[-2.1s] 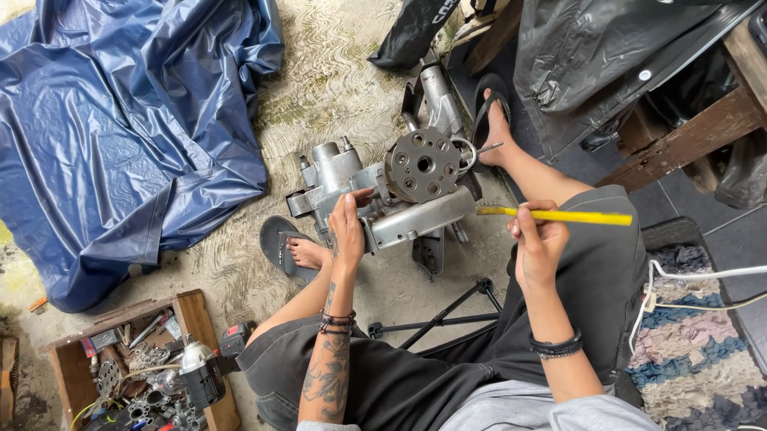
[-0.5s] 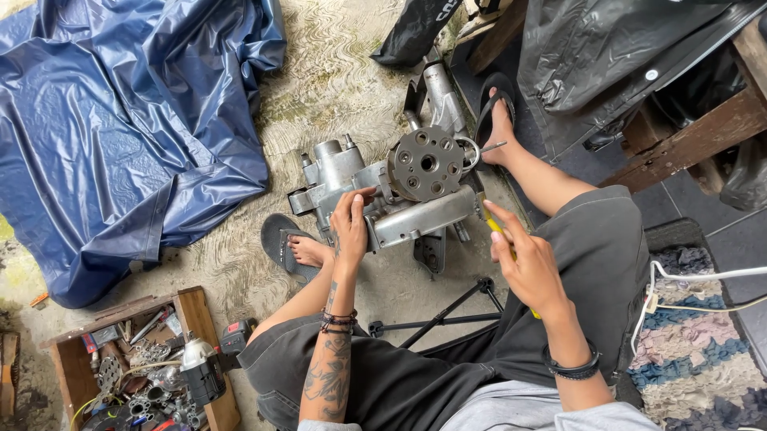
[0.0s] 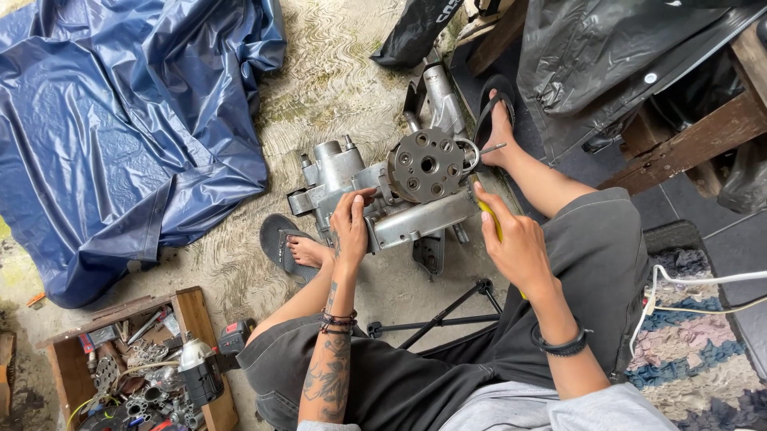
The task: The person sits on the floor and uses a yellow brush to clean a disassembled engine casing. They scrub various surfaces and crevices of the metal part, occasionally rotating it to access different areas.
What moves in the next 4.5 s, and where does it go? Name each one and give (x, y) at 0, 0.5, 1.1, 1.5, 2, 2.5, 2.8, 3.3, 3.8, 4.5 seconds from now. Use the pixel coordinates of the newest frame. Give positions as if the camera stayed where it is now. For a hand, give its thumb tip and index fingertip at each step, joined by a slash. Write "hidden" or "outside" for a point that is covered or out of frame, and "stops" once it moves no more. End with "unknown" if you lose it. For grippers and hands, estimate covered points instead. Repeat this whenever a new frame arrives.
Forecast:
right hand: (486, 216)/(472, 192) (486, 209)/(474, 188) (486, 212)/(472, 191) (488, 231)/(473, 207) (484, 233)/(471, 207) (485, 234)/(471, 209) (480, 219)/(464, 193) (478, 218)/(465, 195) (477, 217)/(462, 194) (479, 228)/(462, 205)

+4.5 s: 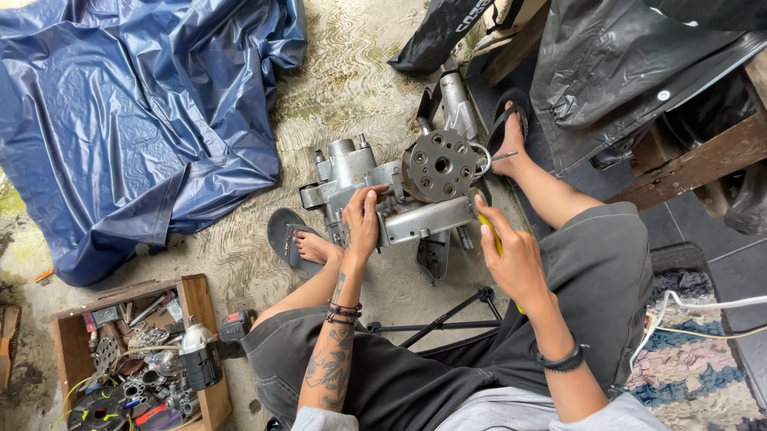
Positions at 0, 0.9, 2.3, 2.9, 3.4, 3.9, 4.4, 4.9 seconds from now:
yellow brush: (497, 247) (540, 212) (549, 204) (546, 204) (542, 196) (546, 210) (539, 205) (532, 212)
left hand: (372, 190)/(389, 187) (373, 190)/(389, 186) (373, 191)/(390, 187) (372, 192)/(389, 188) (372, 192)/(389, 188) (372, 191)/(389, 188) (389, 202)/(391, 216) (385, 203)/(395, 214)
right hand: (488, 228)/(473, 205) (505, 214)/(496, 213) (493, 216)/(500, 213) (491, 205)/(501, 209) (489, 194)/(499, 197) (492, 208)/(502, 212) (486, 196)/(495, 201) (480, 208)/(489, 212)

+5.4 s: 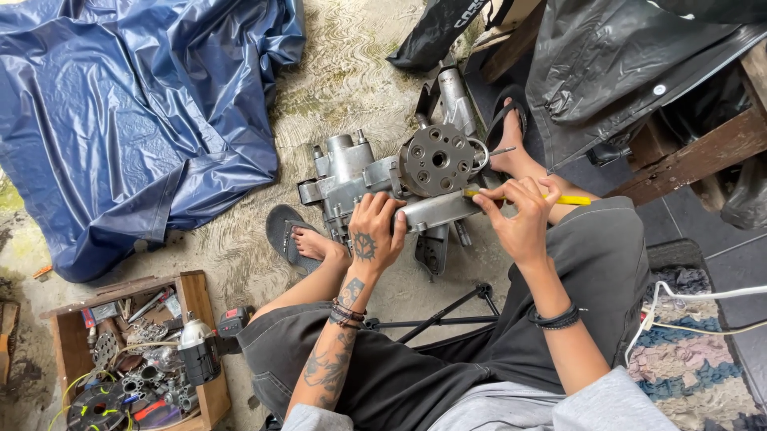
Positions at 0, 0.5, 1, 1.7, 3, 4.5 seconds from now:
yellow brush: (527, 198) (527, 200) (518, 209) (510, 205) (519, 188) (537, 205)
left hand: (401, 212)/(403, 208) (378, 194)/(385, 176) (360, 187)/(369, 204) stops
right hand: (475, 193)/(484, 197) (475, 197)/(484, 200) (468, 208)/(477, 211) (454, 211)/(464, 211) (465, 192)/(474, 193) (484, 196)/(492, 200)

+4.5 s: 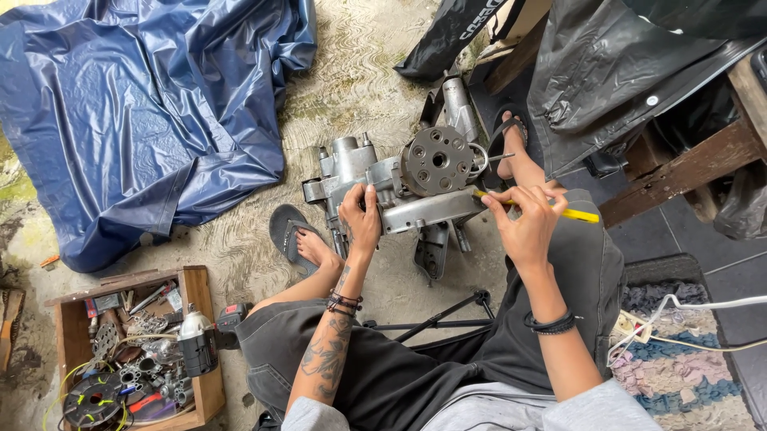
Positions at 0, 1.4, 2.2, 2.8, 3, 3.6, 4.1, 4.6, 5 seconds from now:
yellow brush: (536, 206) (530, 206) (539, 245) (489, 222) (442, 194) (408, 176) (411, 177) (406, 178) (398, 184)
left hand: (368, 184)/(372, 204) (370, 185)/(373, 204) (368, 184)/(373, 203) (357, 184)/(374, 193) stops
right hand: (484, 196)/(493, 200) (492, 191)/(489, 191) (501, 224)/(497, 225) (447, 217)/(444, 215) (415, 198)/(413, 203) (384, 182)/(385, 187) (386, 182)/(386, 188) (380, 184)/(380, 188) (373, 190)/(375, 190)

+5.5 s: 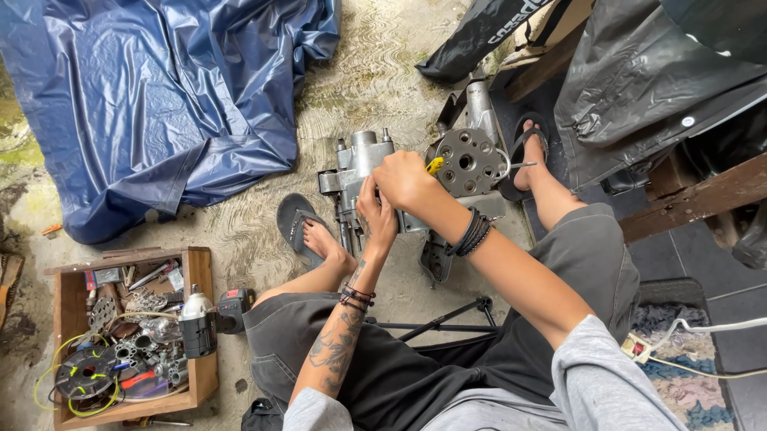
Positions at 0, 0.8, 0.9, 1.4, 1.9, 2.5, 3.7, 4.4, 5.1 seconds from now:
yellow brush: (415, 178) (423, 173) (423, 176) (415, 181) (417, 181) (436, 193) (547, 214) (545, 221) (544, 225)
left hand: (377, 181)/(389, 179) (379, 180)/(389, 178) (379, 180)/(389, 178) (376, 181)/(387, 181) (377, 184)/(386, 183) (378, 180)/(391, 176) (409, 196)/(423, 201) stops
right hand: (386, 181)/(389, 184) (395, 177)/(397, 181) (396, 179)/(399, 183) (390, 181)/(391, 185) (390, 180)/(391, 186) (410, 191)/(408, 201) (512, 216)/(511, 212) stops

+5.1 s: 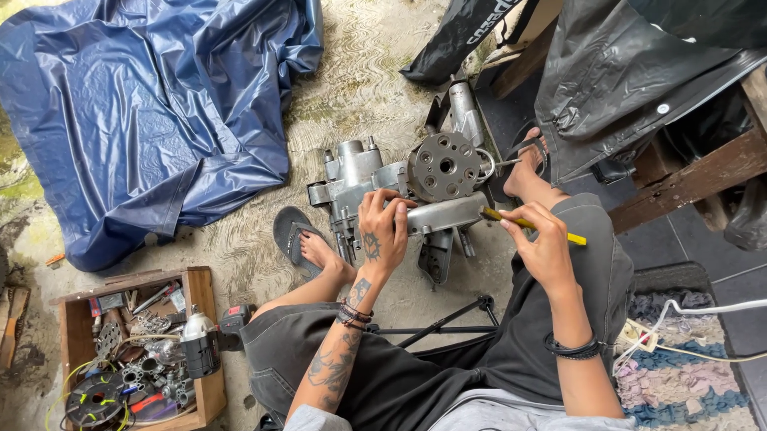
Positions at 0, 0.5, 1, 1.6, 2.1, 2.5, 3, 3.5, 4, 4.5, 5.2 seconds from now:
yellow brush: (533, 226) (511, 202) (520, 182) (521, 181) (526, 181) (529, 185) (522, 190) (523, 191) (531, 185) (533, 181) (530, 187)
left hand: (400, 204)/(413, 211) (401, 202)/(412, 209) (407, 191)/(405, 203) stops
right hand: (501, 221)/(500, 217) (474, 214)/(474, 211) (465, 206)/(484, 197) (458, 204)/(481, 195) (464, 206)/(486, 196) (470, 208)/(492, 199) (465, 219)/(484, 208) (467, 219)/(486, 208) (473, 207)/(491, 199) (478, 197)/(497, 192) (473, 210)/(494, 207)

